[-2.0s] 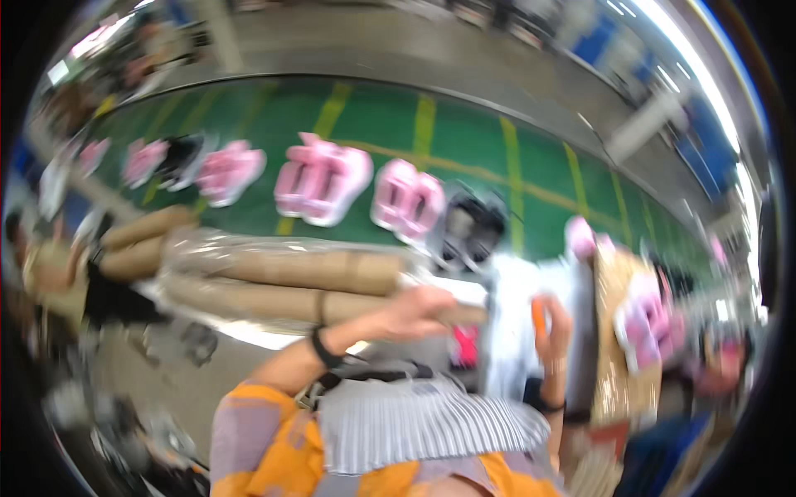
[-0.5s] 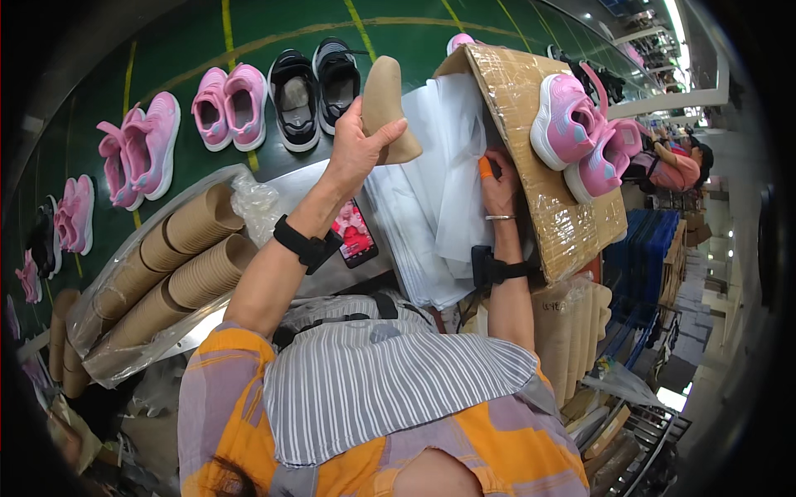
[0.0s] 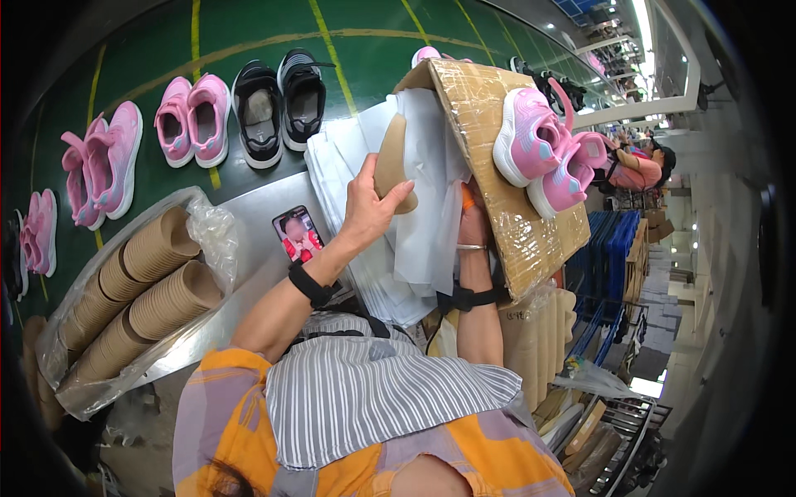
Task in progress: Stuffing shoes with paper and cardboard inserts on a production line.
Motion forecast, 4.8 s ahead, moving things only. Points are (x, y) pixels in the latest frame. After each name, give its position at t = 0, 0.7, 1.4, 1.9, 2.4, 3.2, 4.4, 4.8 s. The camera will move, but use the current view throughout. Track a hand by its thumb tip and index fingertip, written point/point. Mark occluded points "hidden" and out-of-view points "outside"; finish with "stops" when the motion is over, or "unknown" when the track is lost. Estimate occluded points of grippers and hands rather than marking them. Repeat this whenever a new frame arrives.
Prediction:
brown cardboard shoe insert: (394, 162) (447, 140) (303, 136) (277, 85) (320, 110) hidden hidden hidden
white tissue paper sheet: (430, 186) (398, 194) (272, 121) (267, 82) (315, 106) hidden hidden hidden
pair of black sneakers: (279, 106) (279, 106) (279, 106) (279, 106) (285, 96) (290, 89) (289, 71) (289, 71)
left hand: (412, 184)/(396, 161) (386, 259)/(396, 232) (284, 123)/(302, 109) (266, 83)/(264, 66) (312, 82)/(309, 69) (289, 73)/(292, 63) (144, 289)/(136, 239) (130, 291)/(115, 243)
right hand: (457, 184)/(454, 175) (416, 153)/(454, 77) (277, 109)/(343, 46) (282, 140)/(312, 92) (327, 120)/(347, 98) (332, 110)/(335, 100) (156, 244)/(158, 233) (130, 275)/(132, 273)

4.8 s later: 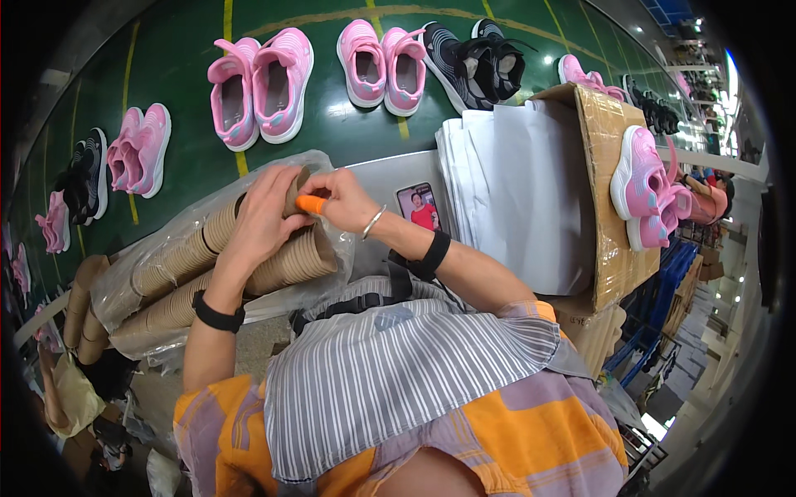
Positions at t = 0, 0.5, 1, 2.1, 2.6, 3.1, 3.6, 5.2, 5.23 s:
brown cardboard shoe insert: (296, 193) (346, 179) (256, 164) (240, 168) (224, 168) (271, 150) (278, 174) (445, 149) (455, 151)
white tissue paper sheet: (542, 199) (542, 199) (542, 199) (542, 199) (516, 194) (531, 206) (531, 206) (512, 189) (514, 186)
left hand: (303, 220)/(298, 170) (336, 203)/(333, 141) (260, 189)/(253, 178) (246, 199)/(236, 179) (228, 190)/(224, 174) (276, 180)/(270, 162) (278, 200)/(271, 179) (440, 170)/(440, 148) (452, 174)/(451, 152)
right hand: (303, 204)/(304, 202) (409, 176)/(398, 168) (431, 219)/(424, 196) (482, 234)/(487, 215) (538, 184)/(560, 164) (474, 242)/(469, 226) (415, 281)/(400, 261) (552, 204)/(553, 191) (551, 203)/(552, 191)

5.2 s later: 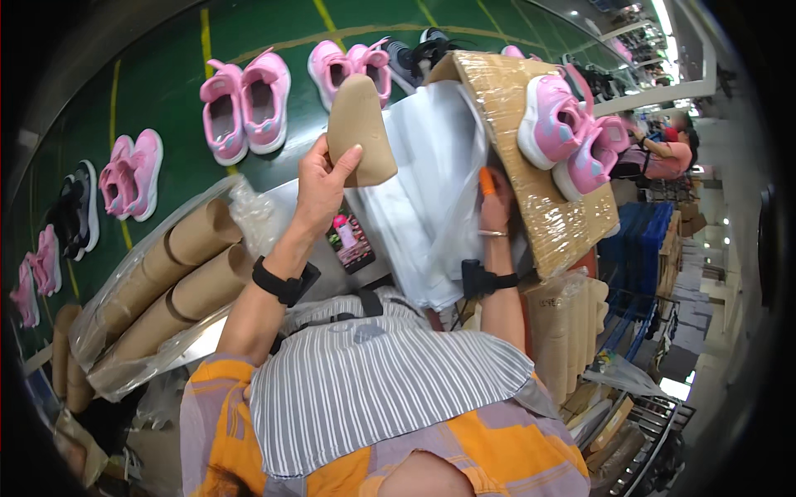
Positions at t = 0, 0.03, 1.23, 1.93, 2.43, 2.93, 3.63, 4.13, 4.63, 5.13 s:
brown cardboard shoe insert: (361, 132) (369, 133) (413, 148) (422, 140) (484, 46) (415, 176) (308, 79) (294, 96) hidden hidden
white tissue paper sheet: (445, 174) (447, 171) (423, 186) (422, 162) (439, 71) (403, 157) (308, 79) (295, 96) hidden hidden
pair of large pink sneakers: (245, 106) (245, 106) (245, 106) (245, 106) (245, 106) (245, 106) (245, 106) (272, 68) (257, 87) (224, 102)
left hand: (358, 147)/(358, 134) (368, 148)/(368, 135) (418, 171)/(393, 183) (437, 194)/(436, 158) (415, 256)/(447, 221) (380, 145)/(388, 122) (265, 77)/(265, 65) (278, 81)/(275, 77) (274, 98)/(269, 88) (220, 111)/(212, 103)
right hand: (484, 177)/(484, 167) (483, 177)/(483, 167) (443, 185)/(447, 179) (420, 173)/(454, 125) (406, 89)/(541, 29) (400, 131)/(437, 140) (309, 110)/(342, 71) (285, 107)/(309, 84) (269, 134)/(272, 117) (255, 128)/(260, 108)

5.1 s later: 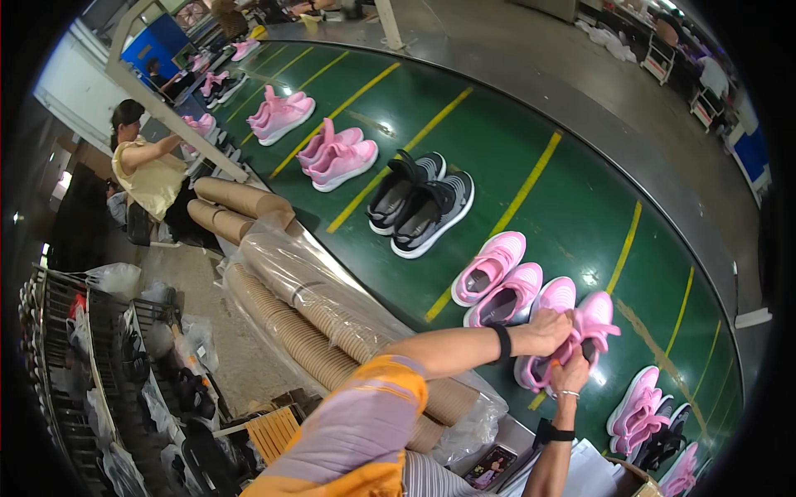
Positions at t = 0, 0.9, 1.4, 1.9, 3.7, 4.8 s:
brown cardboard shoe insert: hidden hidden (447, 472) (433, 483) outside (563, 366)
white tissue paper sheet: (587, 472) (587, 472) (587, 472) (546, 482) (610, 446) (553, 360)
pair of large pink sneakers: (568, 329) (536, 316) (536, 316) (536, 316) (536, 316) (544, 325)
left hand: (560, 333)/(564, 318) (427, 442)/(452, 422) (426, 476)/(457, 462) (416, 489)/(424, 474) (566, 477)/(587, 468) (572, 332)/(583, 304)
right hand: (554, 357)/(571, 348) (443, 432)/(438, 427) outside (527, 480)/(532, 485) unknown

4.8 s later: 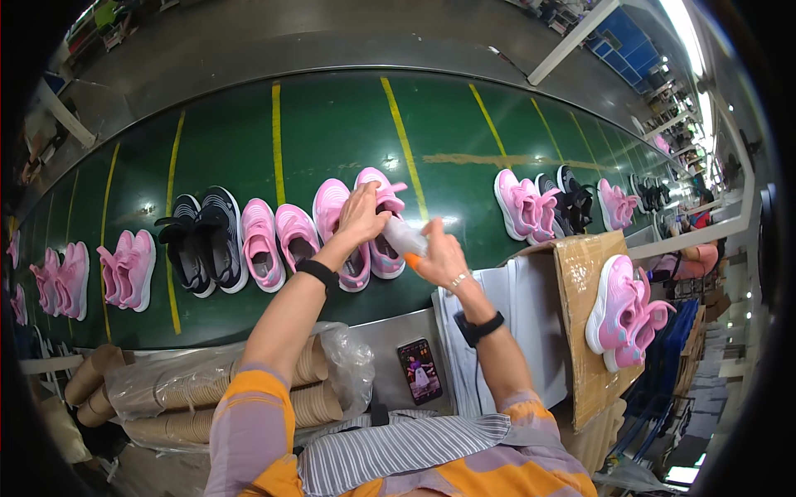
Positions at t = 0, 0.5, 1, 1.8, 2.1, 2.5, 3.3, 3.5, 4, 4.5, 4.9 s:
brown cardboard shoe insert: hidden hidden hidden hidden hidden hidden hidden hidden hidden (285, 357) (319, 353)
pair of large pink sneakers: (358, 226) (371, 216) (365, 212) (375, 217) (396, 216) (444, 192) stops
pair of small pink sneakers: (525, 205) (525, 205) (525, 205) (527, 183) (522, 169) (454, 74) (366, 207) (295, 226) (233, 260) stops
pair of black sneakers: (203, 241) (203, 241) (203, 241) (203, 241) (203, 241) (203, 241) (172, 210) (154, 202) (295, 220) (312, 245) (312, 245)
left hand: (385, 209)/(373, 184) (391, 213)/(390, 203) (346, 274)/(356, 251) (381, 286)/(406, 256) (410, 271)/(419, 255) (392, 221)/(395, 213) (171, 241)/(161, 226) (156, 230)/(148, 213) (300, 227)/(286, 220) (298, 384)/(285, 341) (304, 380)/(290, 335)
right hand: (406, 253)/(426, 230) (395, 224)/(412, 206) (512, 201)/(528, 198) (527, 216)/(545, 199) (515, 181)/(536, 183) (463, 112)/(474, 107) (366, 256)/(377, 241) (301, 275)/(308, 258) (346, 303)/(339, 290) (299, 367)/(294, 363) (351, 358)/(351, 357)

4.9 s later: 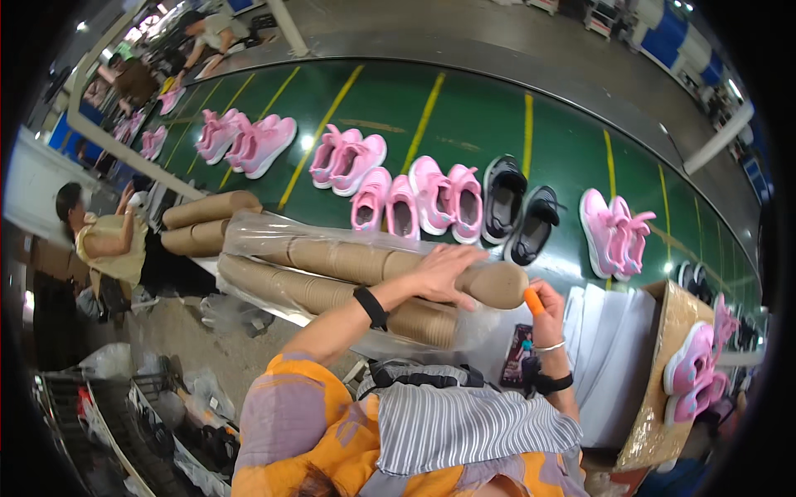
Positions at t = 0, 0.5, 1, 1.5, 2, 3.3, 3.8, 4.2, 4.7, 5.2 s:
brown cardboard shoe insert: (495, 285) (514, 379) (576, 300) (622, 276) (587, 295) (513, 211) (525, 206) stops
white tissue paper sheet: (616, 360) (606, 361) (621, 308) (635, 274) (585, 288) (512, 212) (525, 206) stops
brown cardboard shoe insert: hidden hidden hidden hidden hidden hidden hidden hidden (402, 316) (444, 375)
pair of black sneakers: (519, 211) (519, 211) (519, 211) (519, 211) (519, 211) (526, 209) (537, 214) stops
left hand: (470, 301)/(482, 260) (508, 372)/(512, 364) (567, 324)/(581, 292) (572, 385)/(594, 356) (567, 290)/(575, 266) (497, 193)/(500, 183) (487, 213)/(497, 205) (405, 339)/(429, 306) (393, 336)/(407, 292) (421, 389)/(432, 360)
right hand: (521, 296)/(521, 296) (615, 349)/(627, 340) (612, 324)/(618, 306) (642, 269)/(708, 270) (600, 284)/(605, 301) (478, 238)/(490, 227) (498, 232)/(511, 219) (421, 331)/(425, 325) (418, 318)/(419, 318) (614, 341)/(627, 334)

